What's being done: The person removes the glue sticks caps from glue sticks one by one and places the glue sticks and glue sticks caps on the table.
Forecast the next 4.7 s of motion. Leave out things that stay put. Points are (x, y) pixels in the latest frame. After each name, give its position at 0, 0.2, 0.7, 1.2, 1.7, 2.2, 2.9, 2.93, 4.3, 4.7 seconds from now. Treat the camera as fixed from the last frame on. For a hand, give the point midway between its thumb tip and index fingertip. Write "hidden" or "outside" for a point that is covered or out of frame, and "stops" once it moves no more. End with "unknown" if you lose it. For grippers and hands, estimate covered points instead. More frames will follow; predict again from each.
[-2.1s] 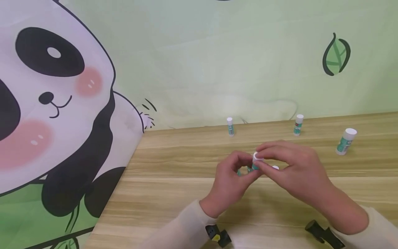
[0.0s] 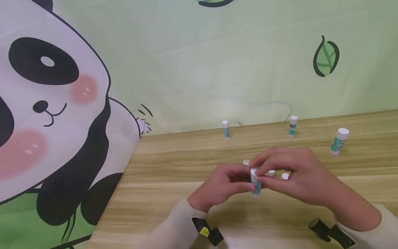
teal and white glue stick: (256, 187) (255, 199) (251, 174) (252, 175) (256, 193) (255, 190) (250, 175) stops
white glue stick cap: (254, 174) (254, 183) (251, 164) (253, 166) (254, 179) (252, 177) (250, 166) (250, 166) (250, 162) (253, 163)
left hand: (253, 178) (252, 185) (248, 169) (250, 170) (253, 180) (251, 178) (248, 169) stops
right hand: (250, 176) (251, 182) (244, 166) (244, 166) (248, 180) (247, 178) (243, 167) stops

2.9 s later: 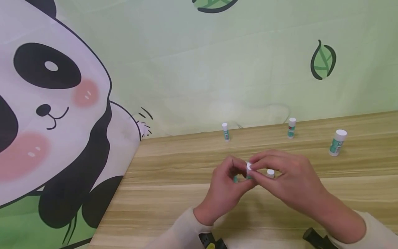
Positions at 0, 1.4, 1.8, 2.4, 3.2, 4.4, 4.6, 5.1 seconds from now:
teal and white glue stick: (249, 176) (248, 173) (251, 175) (255, 186) (245, 178) (226, 183) stops
white glue stick cap: (249, 167) (249, 163) (252, 164) (254, 170) (261, 164) (291, 189) stops
left hand: (248, 170) (246, 167) (248, 168) (252, 174) (242, 170) (223, 178) stops
right hand: (243, 169) (242, 165) (244, 166) (249, 170) (256, 168) (283, 187) stops

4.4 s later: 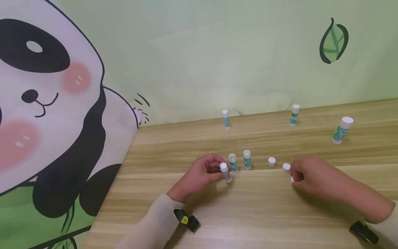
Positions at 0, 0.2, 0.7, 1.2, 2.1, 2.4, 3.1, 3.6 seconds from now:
left hand: (223, 168) (222, 168) (223, 170) (224, 170) (217, 159) (213, 150) (214, 128) (216, 123)
right hand: (284, 178) (285, 178) (285, 178) (285, 179) (283, 173) (274, 159) (248, 124) (239, 114)

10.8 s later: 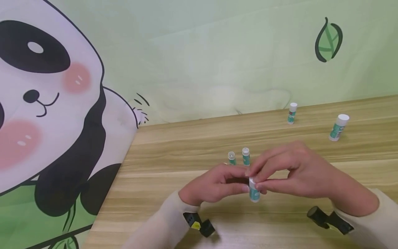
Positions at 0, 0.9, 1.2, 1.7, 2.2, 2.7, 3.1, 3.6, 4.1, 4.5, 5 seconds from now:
teal and white glue stick: (254, 194) (249, 168) (250, 170) (257, 190) (255, 186) (246, 167) (247, 167) (257, 189) (256, 200) (256, 202) (253, 190)
white glue stick cap: (253, 183) (248, 157) (249, 159) (255, 178) (252, 172) (247, 158) (249, 157) (255, 176) (255, 186) (257, 186) (260, 173)
left hand: (249, 180) (246, 163) (247, 164) (251, 176) (248, 172) (243, 162) (244, 162) (249, 176) (250, 184) (251, 188) (247, 179)
right hand: (250, 182) (240, 158) (242, 161) (253, 178) (251, 173) (240, 157) (239, 156) (248, 177) (253, 185) (256, 185) (258, 174)

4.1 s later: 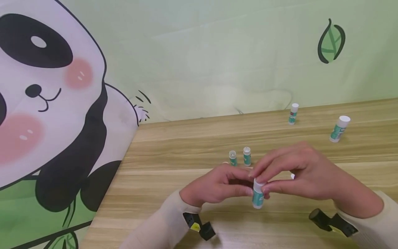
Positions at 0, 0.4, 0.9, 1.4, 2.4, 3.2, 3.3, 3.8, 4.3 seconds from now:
teal and white glue stick: (258, 199) (257, 200) (255, 189) (252, 174) (252, 180) (251, 177) stops
white glue stick cap: (258, 185) (260, 185) (263, 172) (269, 161) (273, 173) hidden hidden hidden (277, 178)
left hand: (251, 183) (253, 187) (249, 178) (246, 168) (247, 175) (246, 173) (246, 172) (245, 171) (248, 168)
right hand: (256, 184) (259, 184) (261, 173) (264, 164) (265, 174) (265, 177) (265, 177) (265, 177) (266, 172)

